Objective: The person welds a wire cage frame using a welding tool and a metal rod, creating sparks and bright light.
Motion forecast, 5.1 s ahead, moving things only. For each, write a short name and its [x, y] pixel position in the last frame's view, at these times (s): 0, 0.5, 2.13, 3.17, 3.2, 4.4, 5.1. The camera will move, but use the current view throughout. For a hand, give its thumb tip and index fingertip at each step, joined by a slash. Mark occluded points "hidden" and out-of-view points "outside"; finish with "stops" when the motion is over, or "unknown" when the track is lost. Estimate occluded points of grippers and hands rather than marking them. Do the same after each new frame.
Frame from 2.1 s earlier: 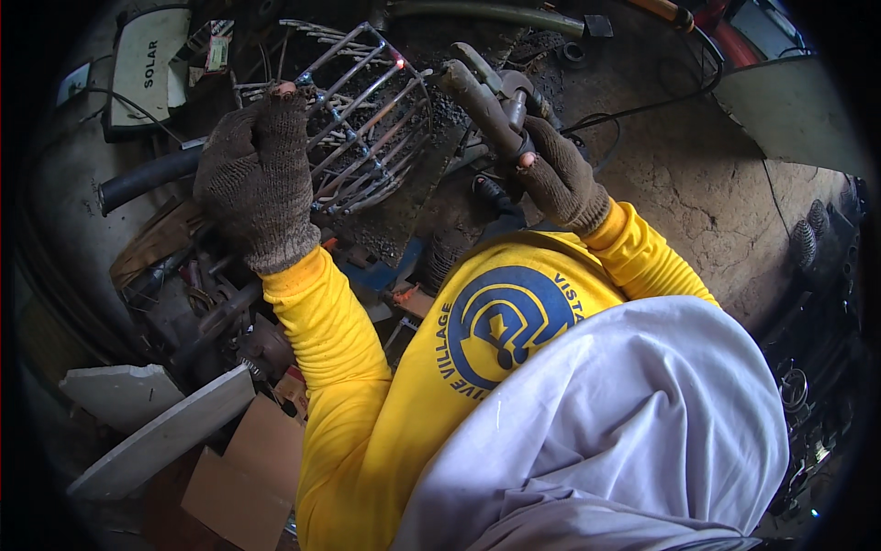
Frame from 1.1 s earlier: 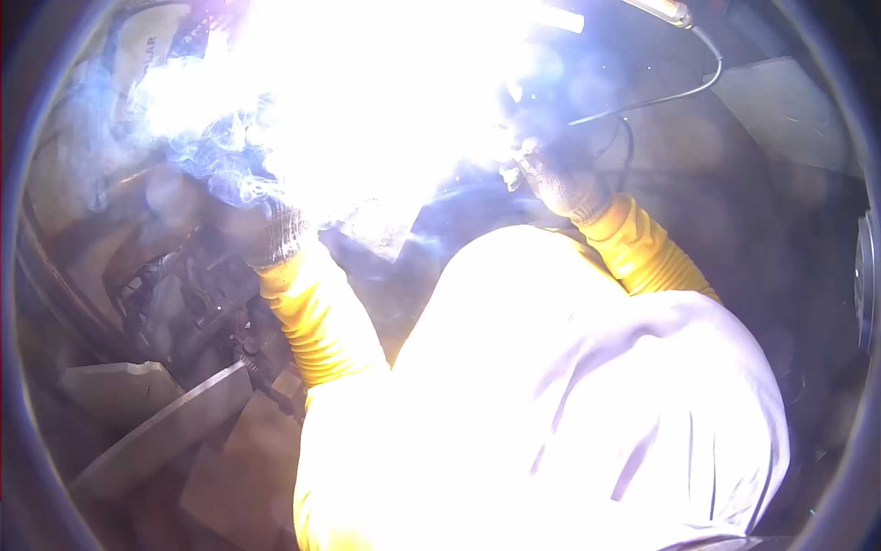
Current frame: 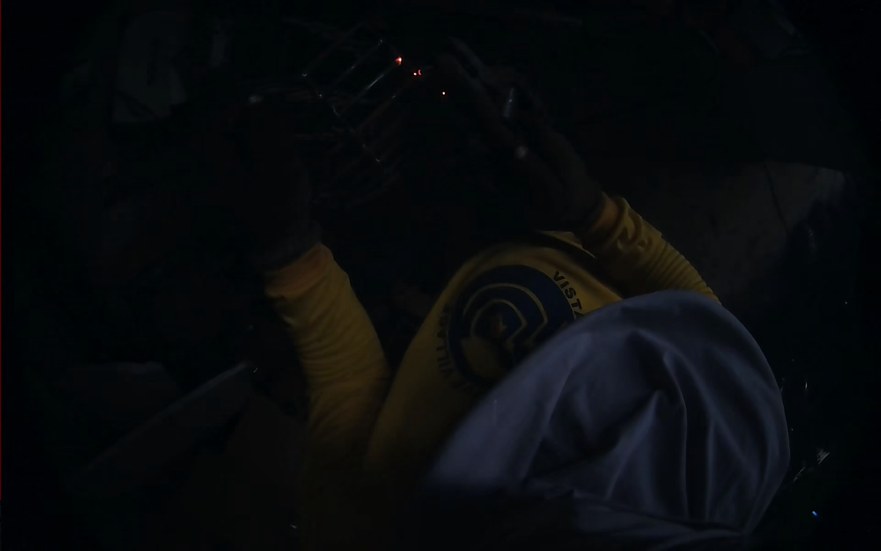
wire cage frame: [351, 117] [431, 111] [433, 122] [413, 122] [403, 124] [379, 151] [379, 151]
welding electrode holder: [482, 96] [554, 106] hidden [589, 111] [588, 111] [723, 110] [742, 168]
left hand: [249, 109]/[223, 98] [371, 83]/[336, 67] [361, 93]/[345, 78] [368, 96]/[352, 96] [365, 99]/[346, 101] [695, 205]/[681, 181] unknown
right hand: [507, 169]/[505, 114] [579, 164]/[569, 137] [587, 152]/[569, 115] [592, 169]/[590, 125] [593, 169]/[585, 128] [700, 139]/[724, 111] [727, 167]/[737, 173]

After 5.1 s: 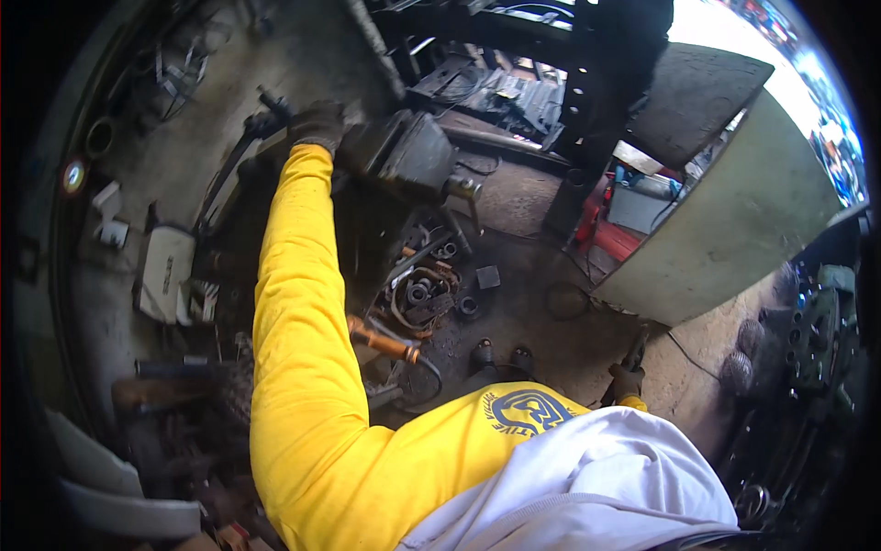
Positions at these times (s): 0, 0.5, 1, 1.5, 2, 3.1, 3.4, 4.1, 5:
welding electrode holder: [633, 355] [614, 355] [615, 362] [605, 362] [611, 351] [541, 413] [478, 445] [452, 448] [441, 448]
long welding rod: hidden hidden hidden hidden [337, 116] [475, 419] [399, 452] [364, 470] [353, 462]
left hand: [343, 110]/[335, 106] [345, 111]/[344, 112] [357, 110]/[356, 110] [385, 77]/[393, 70] [235, 52]/[243, 32] [450, 437]/[457, 419] [376, 466]/[381, 453] [351, 481]/[348, 465] [333, 471]/[338, 459]
right hand: [611, 364]/[630, 362] [590, 373]/[619, 370] [588, 380]/[621, 378] [582, 378]/[609, 372] [592, 379]/[624, 364] [528, 469]/[520, 410] [474, 498]/[465, 438] [456, 495]/[444, 437] [446, 495]/[434, 437]

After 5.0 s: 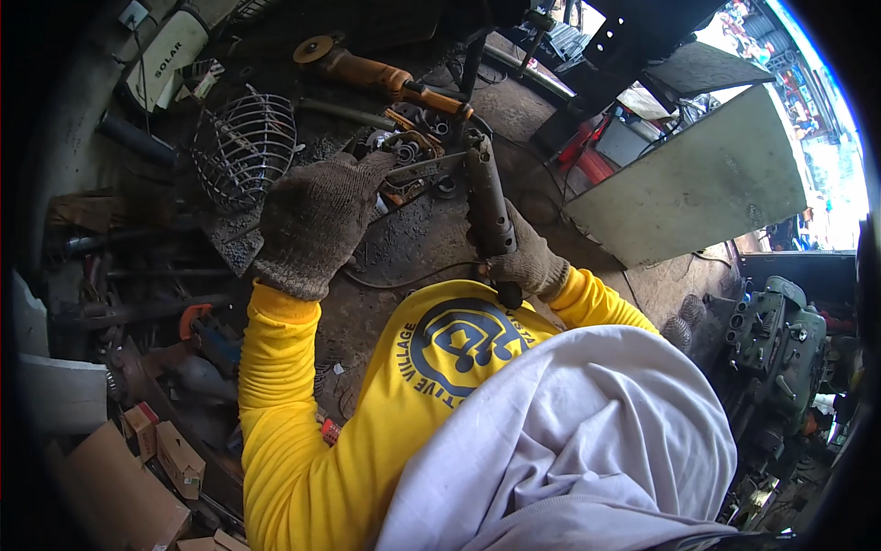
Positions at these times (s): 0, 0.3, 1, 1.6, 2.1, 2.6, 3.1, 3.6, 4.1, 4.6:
wire cage frame: [246, 147] [246, 147] [246, 147] [246, 147] [246, 147] [246, 147] [258, 151] [219, 209] stops
welding electrode holder: [489, 207] [488, 209] [498, 213] [491, 191] [469, 173] [488, 199] [515, 213] [467, 179] [440, 194] [442, 216]
long welding rod: [406, 168] [403, 173] [393, 162] [391, 167] [371, 152] [418, 111] [448, 114] [374, 151] [353, 155] [366, 159]
left hand: [365, 186]/[383, 164] [365, 189]/[384, 166] [378, 167]/[389, 132] [353, 188]/[344, 174] [329, 180]/[328, 174] [283, 97]/[269, 58] [252, 104]/[239, 111] [176, 191]/[168, 218] [179, 183]/[173, 195] [177, 188]/[177, 191]
right hand: [484, 272]/[473, 203] [481, 277]/[474, 205] [486, 277]/[464, 241] [505, 229]/[468, 219] [479, 209]/[448, 208] [462, 236]/[466, 205] [471, 240]/[487, 214] [447, 226]/[447, 197] [421, 238]/[427, 213] [408, 260]/[422, 235]

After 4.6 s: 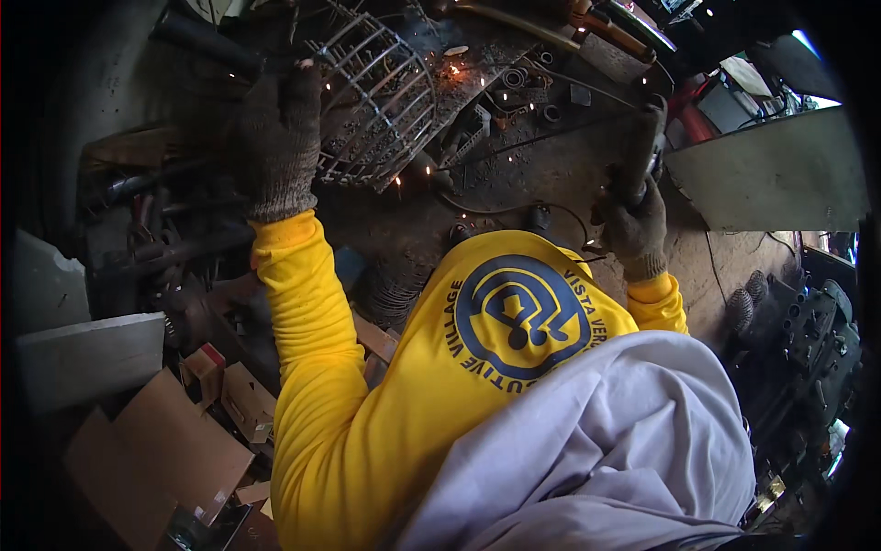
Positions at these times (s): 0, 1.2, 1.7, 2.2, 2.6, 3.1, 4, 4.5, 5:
wire cage frame: [372, 102] [368, 110] [370, 109] [360, 117] stops
welding electrode holder: [640, 154] [671, 195] [668, 195] stops
long welding rod: [557, 76] [573, 94] [570, 100] [563, 107] [559, 110] [556, 112] [608, 125] [558, 100] [559, 106]
left hand: [315, 68]/[301, 79] [298, 82]/[281, 100] [313, 98]/[291, 116] [293, 102]/[273, 123] [264, 108]/[259, 131] [271, 107]/[265, 129] [249, 135]/[231, 128] [269, 109]/[258, 122] [276, 101]/[264, 125]
right hand: [602, 193]/[610, 168] [636, 224]/[633, 192] [636, 225]/[632, 190] [625, 232]/[627, 200] [627, 233]/[626, 199] [622, 234]/[621, 199] [623, 228]/[624, 190] [630, 230]/[634, 196] [623, 237]/[624, 197]

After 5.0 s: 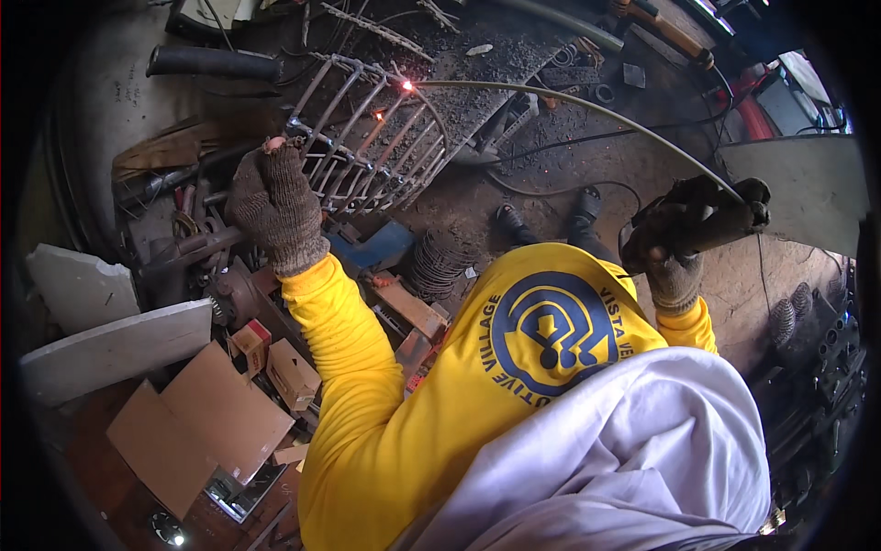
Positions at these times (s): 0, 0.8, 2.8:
left hand: [278, 135]/[276, 149] [286, 142]/[269, 136] [268, 130]/[261, 125]

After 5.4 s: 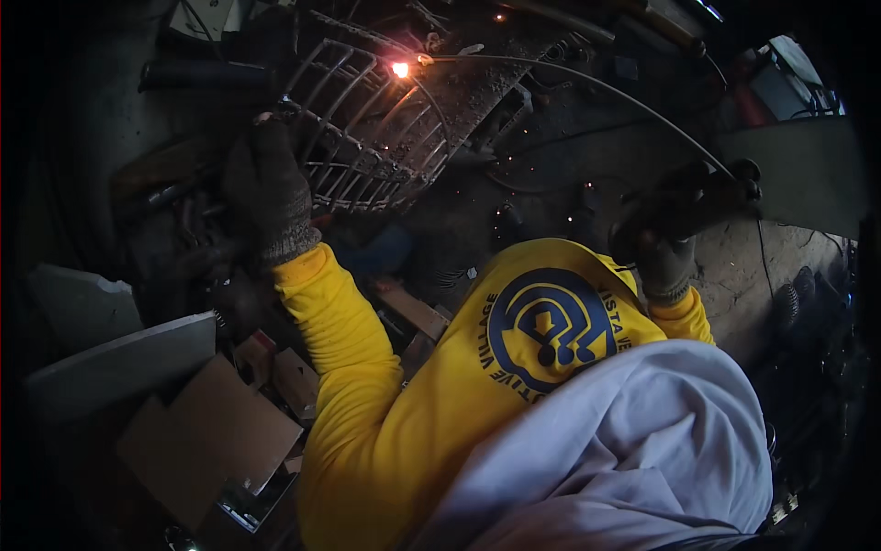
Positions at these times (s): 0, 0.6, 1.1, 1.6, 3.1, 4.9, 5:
welding electrode holder: [691, 207] [697, 208] [701, 213] [695, 211] [696, 212] [690, 210] [672, 207]
long welding rod: [589, 79] [591, 87] [592, 88] [585, 98] [586, 91] [586, 94] [574, 99]
left hand: [273, 117]/[274, 120] [272, 116]/[269, 128] [271, 118]/[270, 132] [282, 109]/[275, 132] [280, 119]/[266, 121] [269, 135]/[260, 119] [271, 136]/[258, 120]
right hand: [650, 238]/[644, 196] [648, 243]/[649, 201] [649, 244]/[654, 200] [642, 239]/[658, 193] [645, 240]/[663, 192] [635, 233]/[643, 197] [618, 232]/[624, 196]

